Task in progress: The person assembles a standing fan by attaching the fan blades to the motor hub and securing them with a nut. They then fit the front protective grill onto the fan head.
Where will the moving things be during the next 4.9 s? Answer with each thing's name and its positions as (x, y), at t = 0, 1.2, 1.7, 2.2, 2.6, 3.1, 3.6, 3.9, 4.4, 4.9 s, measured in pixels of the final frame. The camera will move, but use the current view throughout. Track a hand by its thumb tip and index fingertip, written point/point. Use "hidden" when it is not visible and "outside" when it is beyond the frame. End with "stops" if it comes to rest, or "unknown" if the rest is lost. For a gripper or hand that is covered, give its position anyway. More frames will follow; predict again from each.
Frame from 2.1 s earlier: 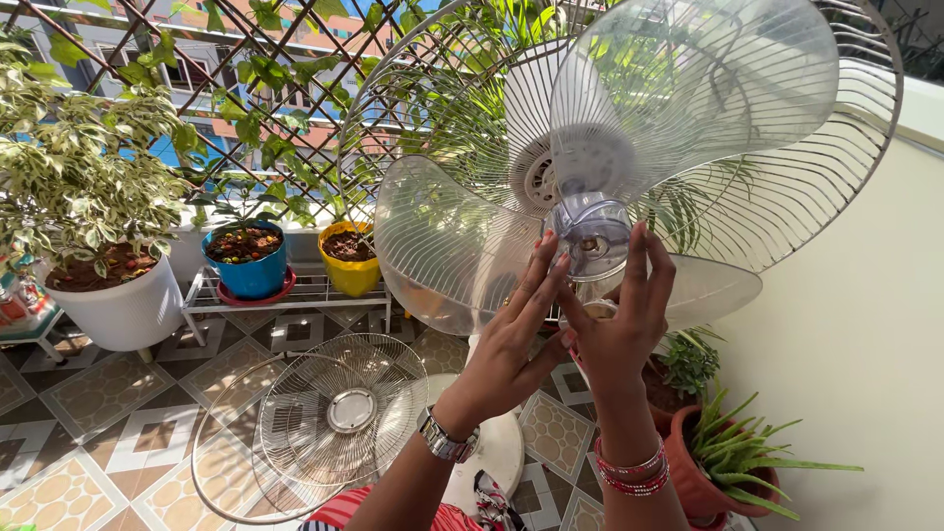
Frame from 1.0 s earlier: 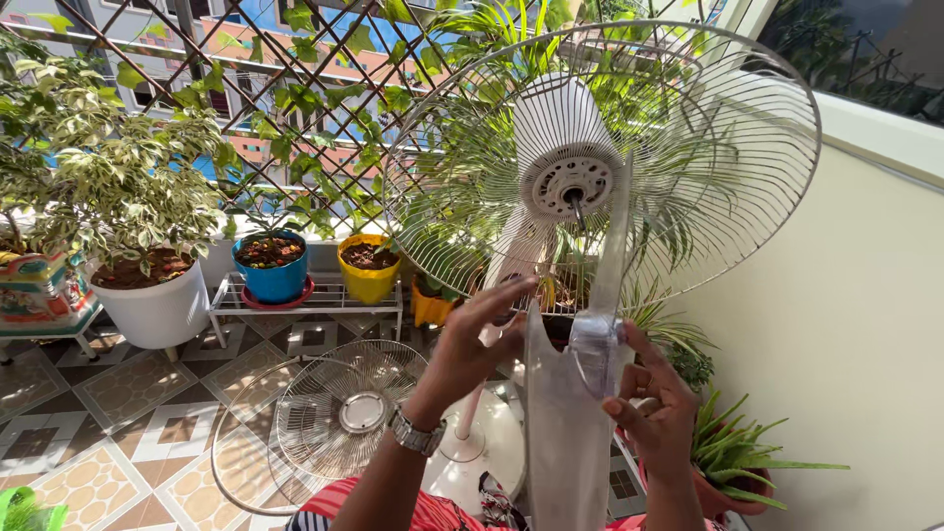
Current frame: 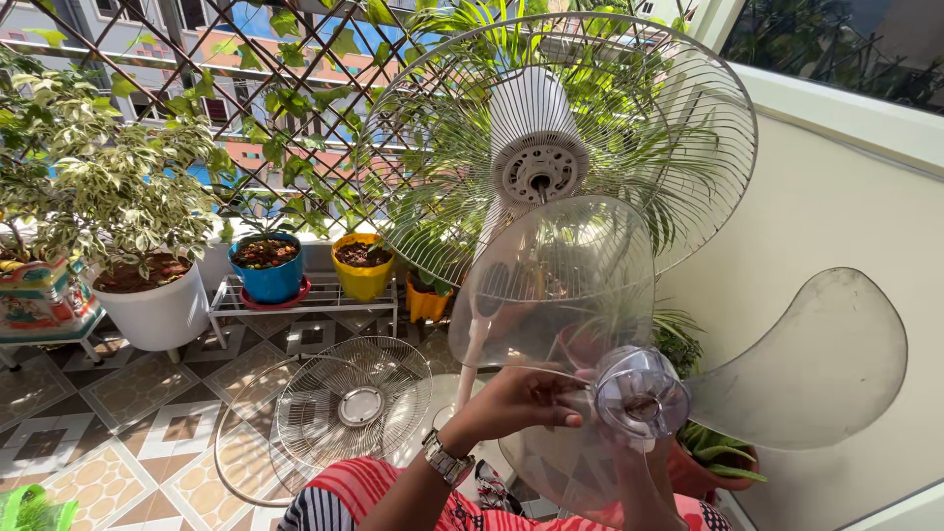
translucent three-blade fan propeller: (639, 394) (528, 236) (532, 227) (549, 223) (548, 237) (494, 258) (499, 328) (543, 319) (538, 288) (525, 268)
small white plastic blade nut: hidden (639, 322) (641, 301) (643, 310) (661, 327) hidden hidden hidden (697, 348) hidden
left hand: (573, 418)/(579, 392) (526, 273)/(529, 266) (525, 256)/(525, 286) (536, 250)/(526, 279) (531, 269)/(532, 264) (485, 289)/(499, 272) (414, 271)/(480, 278) (423, 300)/(516, 274) (518, 322)/(484, 236) (504, 291)/(478, 220)
right hand: (658, 388)/(622, 375) (642, 284)/(641, 284) (652, 261)/(658, 262) (650, 270)/(655, 270) (663, 290)/(665, 290) (657, 334)/(665, 326) (682, 340)/(689, 338) (695, 324)/(703, 319) (695, 305)/(692, 294) (581, 318)/(586, 292)

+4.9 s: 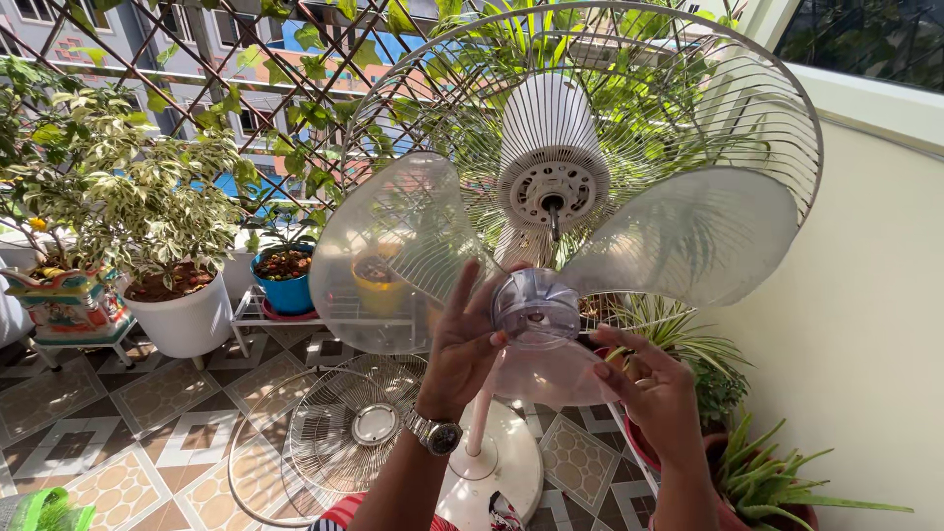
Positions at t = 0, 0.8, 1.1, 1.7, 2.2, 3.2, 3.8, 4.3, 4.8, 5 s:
translucent three-blade fan propeller: (535, 308) (565, 264) (568, 260) (578, 242) (574, 254) (570, 244) (563, 239) (551, 229) (547, 225) (546, 219)
small white plastic blade nut: hidden hidden hidden hidden hidden hidden hidden (616, 317) (557, 301) (554, 296)
left hand: (507, 338)/(481, 255) (537, 292)/(512, 222) (536, 288)/(513, 218) (543, 269)/(532, 213) (544, 280)/(532, 226) (542, 270)/(524, 233) (537, 269)/(518, 235) (526, 252)/(516, 226) (519, 247)/(505, 225) (519, 261)/(501, 233)
right hand: (601, 366)/(607, 334) (609, 315)/(616, 308) (612, 314)/(619, 305) (623, 301)/(629, 292) (617, 308)/(623, 299) (630, 288)/(637, 282) (623, 273)/(630, 267) (591, 276)/(604, 263) (537, 268)/(558, 232) (534, 267)/(558, 227)

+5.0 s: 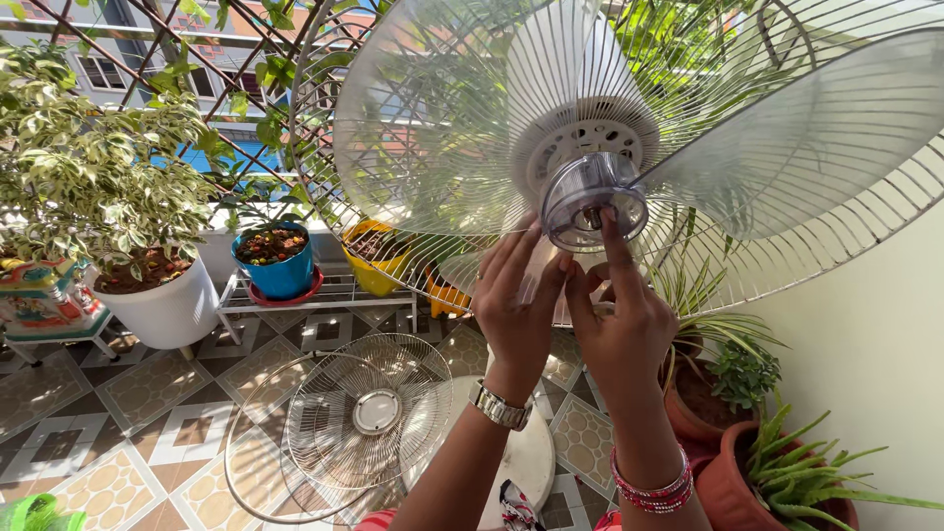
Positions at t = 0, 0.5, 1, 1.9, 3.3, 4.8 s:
left hand: (555, 259)/(532, 224) (565, 284)/(560, 231) (580, 289)/(564, 219) (542, 245)/(604, 178) unknown
right hand: (574, 267)/(611, 216) (570, 272)/(619, 202) (570, 288)/(619, 210) (565, 276)/(608, 215) (543, 254)/(605, 211) (553, 239)/(650, 196)

